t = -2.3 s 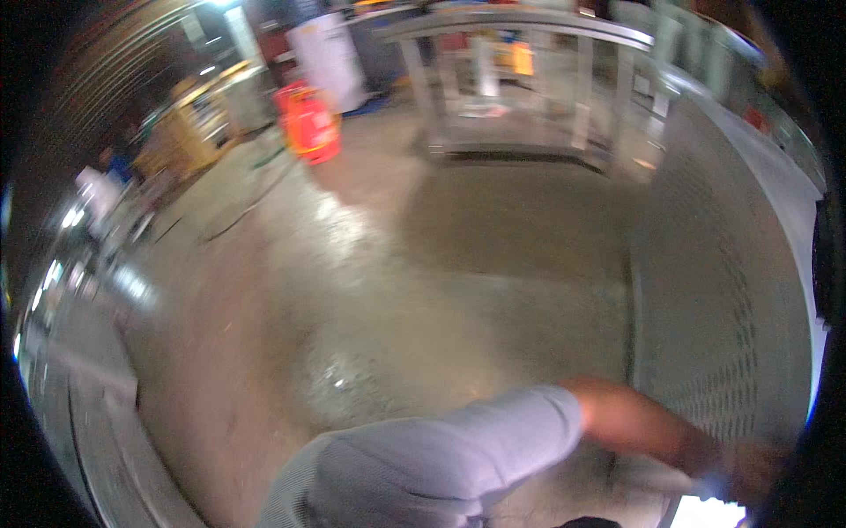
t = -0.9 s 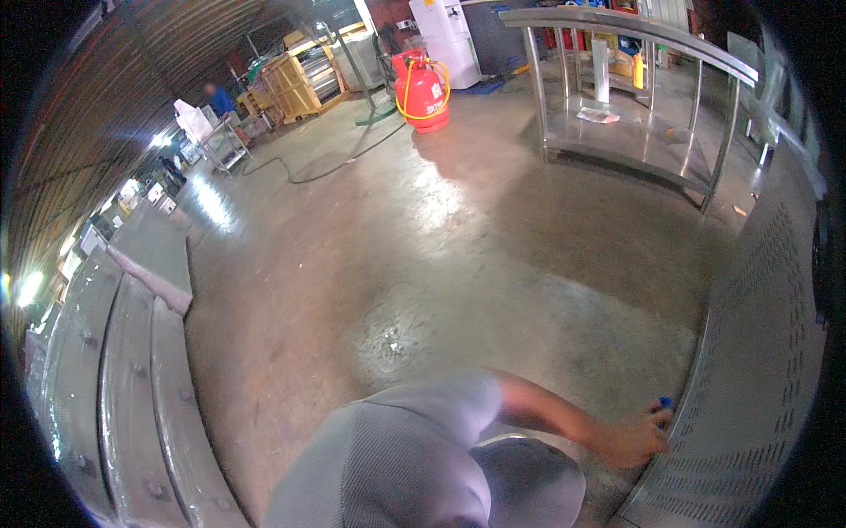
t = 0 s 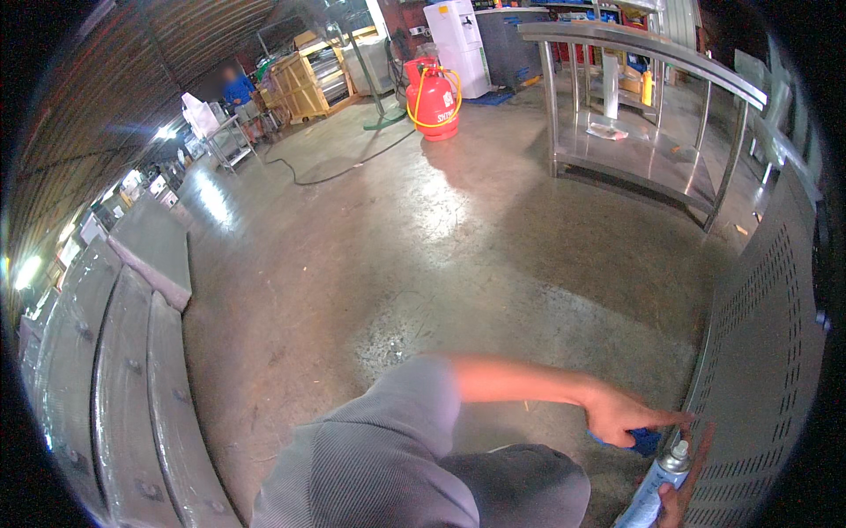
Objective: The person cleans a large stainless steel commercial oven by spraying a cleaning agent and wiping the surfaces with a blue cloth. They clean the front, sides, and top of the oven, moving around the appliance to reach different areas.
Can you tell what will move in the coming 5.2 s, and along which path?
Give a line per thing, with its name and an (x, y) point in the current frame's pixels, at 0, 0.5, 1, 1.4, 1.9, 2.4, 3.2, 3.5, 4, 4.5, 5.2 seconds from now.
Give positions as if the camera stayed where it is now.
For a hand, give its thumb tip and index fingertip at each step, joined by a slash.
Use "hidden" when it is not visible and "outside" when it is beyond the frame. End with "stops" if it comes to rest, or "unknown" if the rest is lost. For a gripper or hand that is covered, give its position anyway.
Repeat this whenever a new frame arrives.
blue cleaning cloth: (640, 440) (609, 443) (603, 474) (643, 446) (667, 464) (632, 447) outside outside outside outside (615, 524)
light blue aerosol spray can: (654, 491) (650, 489) (653, 497) outside hidden outside outside outside outside outside outside
left hand: (630, 447)/(690, 417) (641, 417)/(652, 416) (619, 484)/(642, 479) (653, 425)/(662, 449) (699, 445)/(710, 443) (692, 436)/(690, 432) outside outside outside outside outside
right hand: (658, 498)/(679, 461) (648, 492)/(673, 450) (645, 488)/(687, 446) outside/(648, 525) unknown

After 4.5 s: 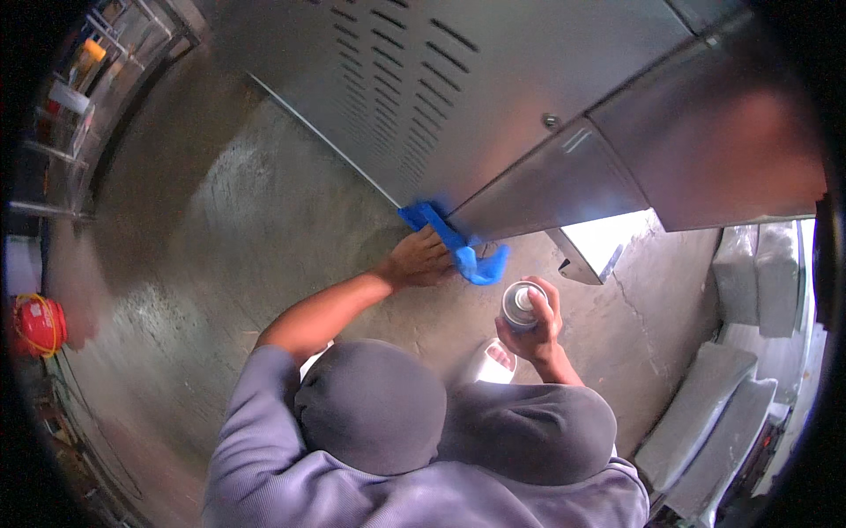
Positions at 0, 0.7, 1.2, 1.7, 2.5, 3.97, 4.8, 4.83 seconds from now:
blue cleaning cloth: (449, 238) (445, 239) (470, 217) (529, 175) (574, 122) (741, 181) (765, 111) (768, 106)
light blue aerosol spray can: (522, 308) (534, 293) (567, 294) hidden hidden hidden hidden hidden
left hand: (454, 273)/(462, 250) (468, 284)/(467, 254) (508, 280)/(485, 269) (547, 255)/(558, 243) (602, 237)/(613, 205) (734, 123)/(724, 151) (757, 87)/(755, 94) (761, 85)/(758, 91)
right hand: (497, 313)/(527, 284) (534, 292)/(582, 262) (563, 294)/(608, 265) (576, 290)/(629, 257) (607, 304)/(657, 276) unknown

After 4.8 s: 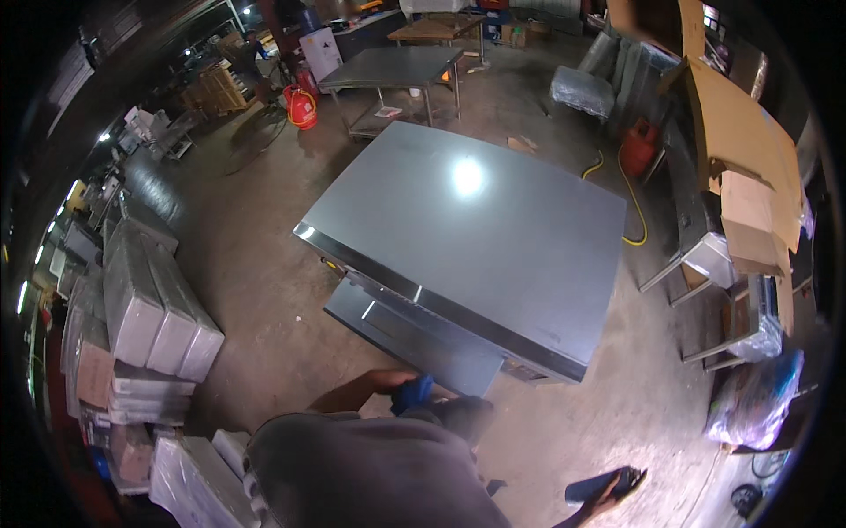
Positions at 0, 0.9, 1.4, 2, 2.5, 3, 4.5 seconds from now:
blue cleaning cloth: (412, 392) (545, 474) (537, 475) (554, 436) (535, 439) (570, 419) (544, 361)
light blue aerosol spray can: (601, 486) (595, 407) (575, 399) (559, 401) (541, 398) (551, 405) (606, 426)
left hand: (414, 369)/(420, 379) (548, 460)/(534, 465) (540, 461)/(525, 468) (557, 428)/(548, 431) (538, 432)/(531, 435) (573, 419)/(568, 413) (535, 378)/(539, 367)
right hand: (620, 474)/(640, 473) (591, 397)/(597, 385) (574, 385)/(578, 377) (564, 386)/(566, 385) (549, 384)/(551, 386) (556, 392)/(558, 389) (606, 417)/(612, 416)

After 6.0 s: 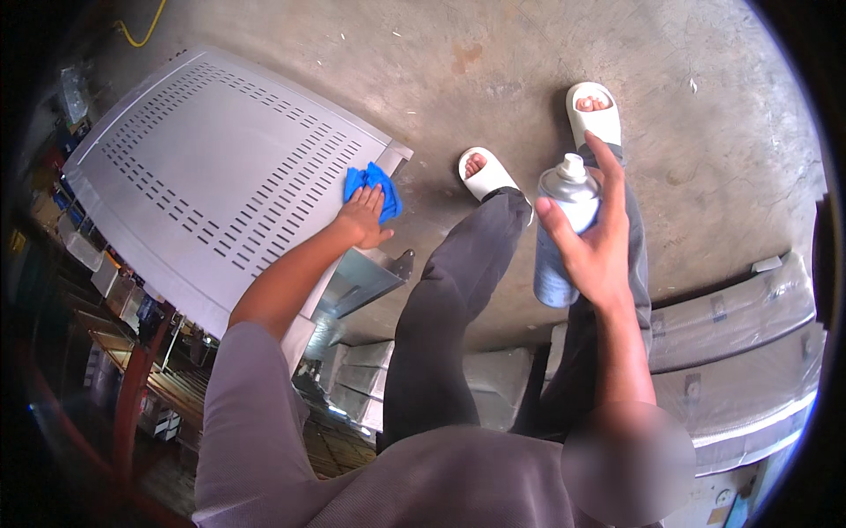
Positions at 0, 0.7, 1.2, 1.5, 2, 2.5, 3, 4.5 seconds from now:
blue cleaning cloth: (374, 190) (366, 194) (303, 314) (274, 327) (162, 233) (133, 203) (91, 159) (125, 185)
light blue aerosol spray can: (563, 234) (596, 238) (557, 251) (552, 296) hidden (44, 250) (72, 109) (120, 125)
left hand: (390, 230)/(378, 192) (379, 238)/(369, 198) (334, 364)/(312, 315) (307, 360)/(269, 322) (190, 232)/(159, 229) (143, 194)/(126, 203) (102, 153)/(88, 166) (132, 196)/(120, 189)
right hand: (546, 204)/(592, 138) (570, 213)/(615, 136) (535, 213)/(581, 142) (517, 265)/(554, 159) unknown

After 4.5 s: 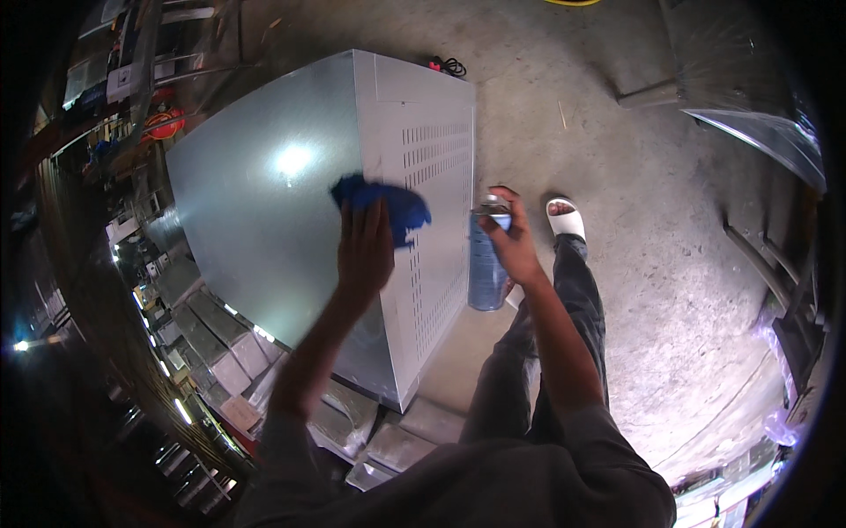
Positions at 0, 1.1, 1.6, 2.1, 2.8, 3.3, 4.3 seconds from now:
blue cleaning cloth: (383, 207) (379, 291) (398, 342) (400, 322) (408, 353) (408, 350) (332, 317)
light blue aerosol spray can: (489, 255) (570, 257) (583, 266) (563, 315) (553, 466) (474, 448) (282, 360)
left hand: (386, 234)/(373, 200) (378, 285)/(378, 267) (390, 336)/(394, 325) (393, 330)/(397, 316) (437, 364)/(410, 349) (430, 343)/(403, 330) (335, 328)/(326, 313)
right hand: (480, 221)/(490, 194) (572, 219)/(583, 199) (583, 231)/(597, 208) (563, 294)/(579, 265) (561, 469)/(593, 454) outside (278, 361)/(241, 320)

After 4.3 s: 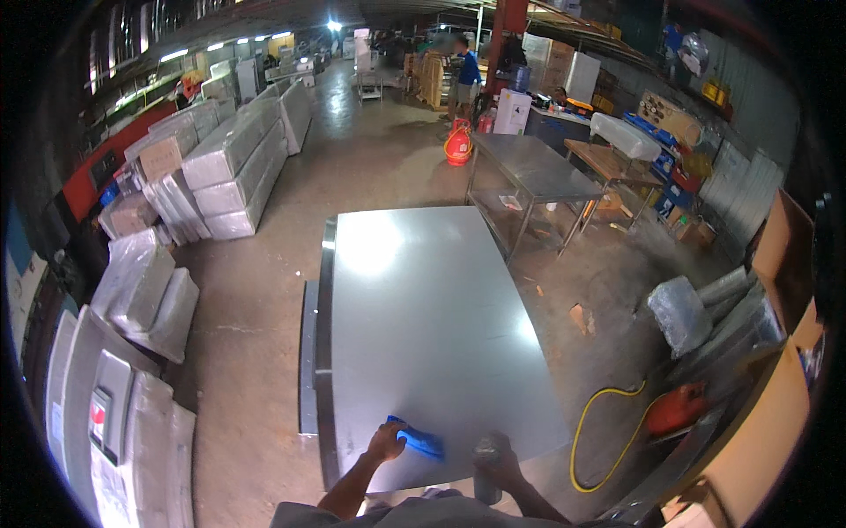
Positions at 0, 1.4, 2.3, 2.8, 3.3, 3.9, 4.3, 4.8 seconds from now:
blue cleaning cloth: (418, 440) (373, 444) (427, 440) stops
light blue aerosol spray can: (488, 469) (416, 474) (370, 489) (378, 465) (410, 405) (408, 355) (422, 291) (480, 411)
left hand: (407, 441)/(407, 427) (427, 496)/(408, 455) (381, 498)/(363, 478) (398, 489)/(379, 469) (363, 423)/(326, 419) (331, 404)/(312, 406) stops
right hand: (474, 460)/(492, 433) (409, 481)/(421, 444) (431, 434)/(435, 431) (366, 471)/(374, 444) (405, 387)/(414, 369) (395, 351)/(391, 329) (410, 283)/(417, 263) (470, 401)/(479, 382)

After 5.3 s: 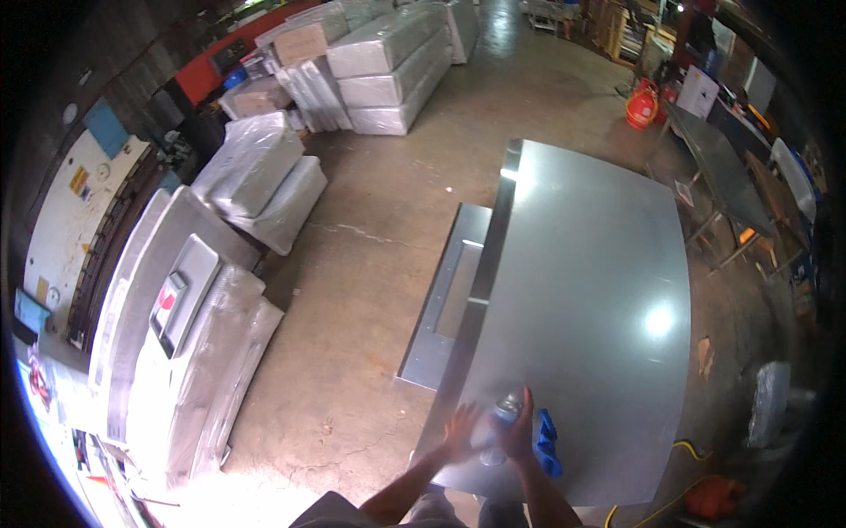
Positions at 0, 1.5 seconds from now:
blue cleaning cloth: (547, 444) (557, 410)
light blue aerosol spray can: (501, 428) (454, 520)
left hand: (492, 441)/(481, 403) outside/(445, 517)
right hand: (489, 421)/(523, 390) (570, 432)/(573, 429)

